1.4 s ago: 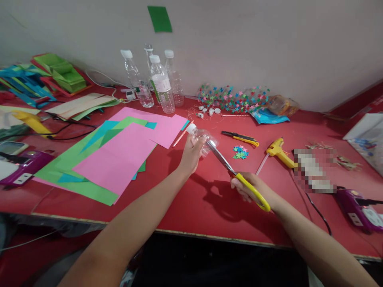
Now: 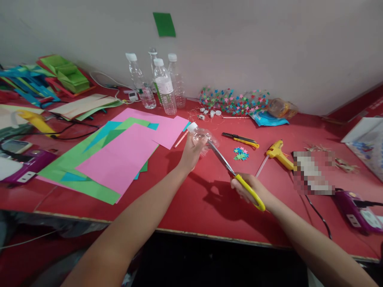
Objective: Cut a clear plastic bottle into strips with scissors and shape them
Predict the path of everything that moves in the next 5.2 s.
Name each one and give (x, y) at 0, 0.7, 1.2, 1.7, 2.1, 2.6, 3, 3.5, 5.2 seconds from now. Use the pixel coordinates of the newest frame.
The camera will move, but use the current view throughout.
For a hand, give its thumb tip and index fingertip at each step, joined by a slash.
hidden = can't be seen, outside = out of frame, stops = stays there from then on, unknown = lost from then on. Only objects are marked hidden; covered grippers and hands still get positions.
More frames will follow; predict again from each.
left hand: (207, 137)/(203, 132) (208, 138)/(204, 133) (211, 140)/(207, 136) (210, 141)/(207, 135) (210, 141)/(205, 135) (212, 144)/(209, 136) (212, 145)/(208, 135) (211, 146)/(207, 135) (203, 139)/(200, 131)

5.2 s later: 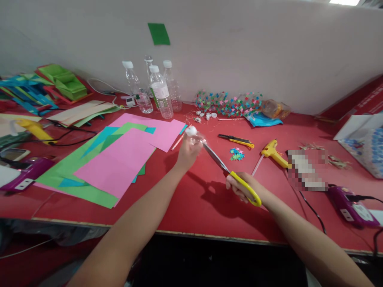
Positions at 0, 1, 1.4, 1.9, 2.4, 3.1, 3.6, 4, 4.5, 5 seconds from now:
left hand: (199, 141)/(195, 134) (202, 141)/(202, 136) (203, 141)/(203, 136) (198, 136)/(197, 135) stops
right hand: (222, 178)/(230, 189) (221, 177)/(234, 184) (221, 177)/(234, 183) (224, 182)/(236, 187) (223, 184)/(237, 188) (224, 183)/(232, 191) stops

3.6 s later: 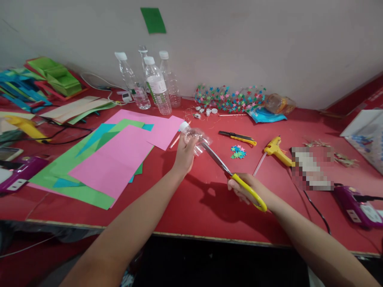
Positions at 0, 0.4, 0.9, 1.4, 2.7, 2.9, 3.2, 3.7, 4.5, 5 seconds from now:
left hand: (199, 135)/(195, 132) (200, 136)/(196, 132) (198, 135)/(193, 131) (199, 136)/(196, 132) (203, 139)/(199, 134) (204, 141)/(201, 136) (203, 140)/(200, 136) (206, 144)/(203, 136) (208, 146)/(204, 137) (205, 145)/(201, 135)

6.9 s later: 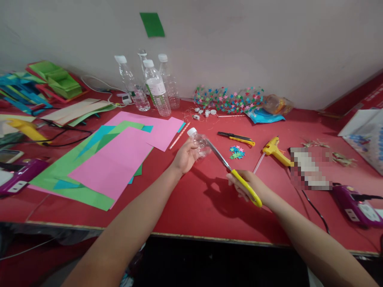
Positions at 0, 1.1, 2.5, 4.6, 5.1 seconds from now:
clear plastic bottle top with white cap: (200, 143) (202, 145) (191, 140) hidden (198, 143)
yellow-handled scissors: (231, 171) (233, 169) (234, 173) (229, 178) (227, 180)
left hand: (199, 145)/(203, 137) (203, 141)/(204, 138) (195, 134)/(193, 134) unknown
right hand: (223, 175)/(232, 186) (224, 172)/(232, 182) (224, 182)/(235, 188) (221, 186)/(233, 195) (219, 184)/(230, 194)

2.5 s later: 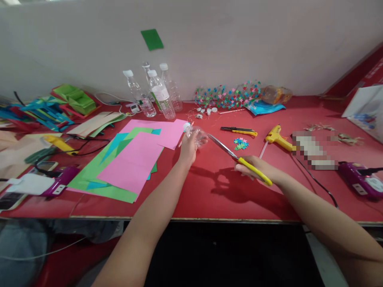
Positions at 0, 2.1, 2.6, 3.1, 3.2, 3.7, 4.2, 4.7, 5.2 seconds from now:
clear plastic bottle top with white cap: (196, 136) hidden (203, 138) (205, 138) (205, 138) (206, 138) (206, 138) stops
yellow-handled scissors: (238, 159) (235, 166) (233, 167) (234, 167) (234, 167) (235, 165) stops

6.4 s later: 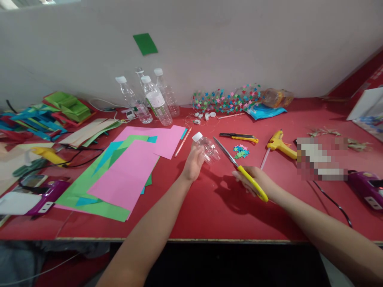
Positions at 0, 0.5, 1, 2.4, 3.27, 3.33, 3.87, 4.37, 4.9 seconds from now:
clear plastic bottle top with white cap: (206, 147) (206, 149) (205, 148) (195, 146) (190, 143) (190, 143) (198, 146) stops
yellow-handled scissors: (238, 167) (238, 168) (237, 168) (239, 172) (238, 176) stops
left hand: (205, 147)/(206, 141) (203, 148)/(206, 142) (206, 146)/(207, 142) (199, 140)/(195, 139) (195, 137)/(192, 137) (195, 137)/(191, 137) (201, 141)/(197, 140) unknown
right hand: (229, 174)/(240, 182) (228, 175)/(242, 183) (228, 175)/(243, 182) (230, 179)/(248, 181) (229, 185)/(247, 191) (229, 184)/(245, 191) (229, 185)/(242, 191) stops

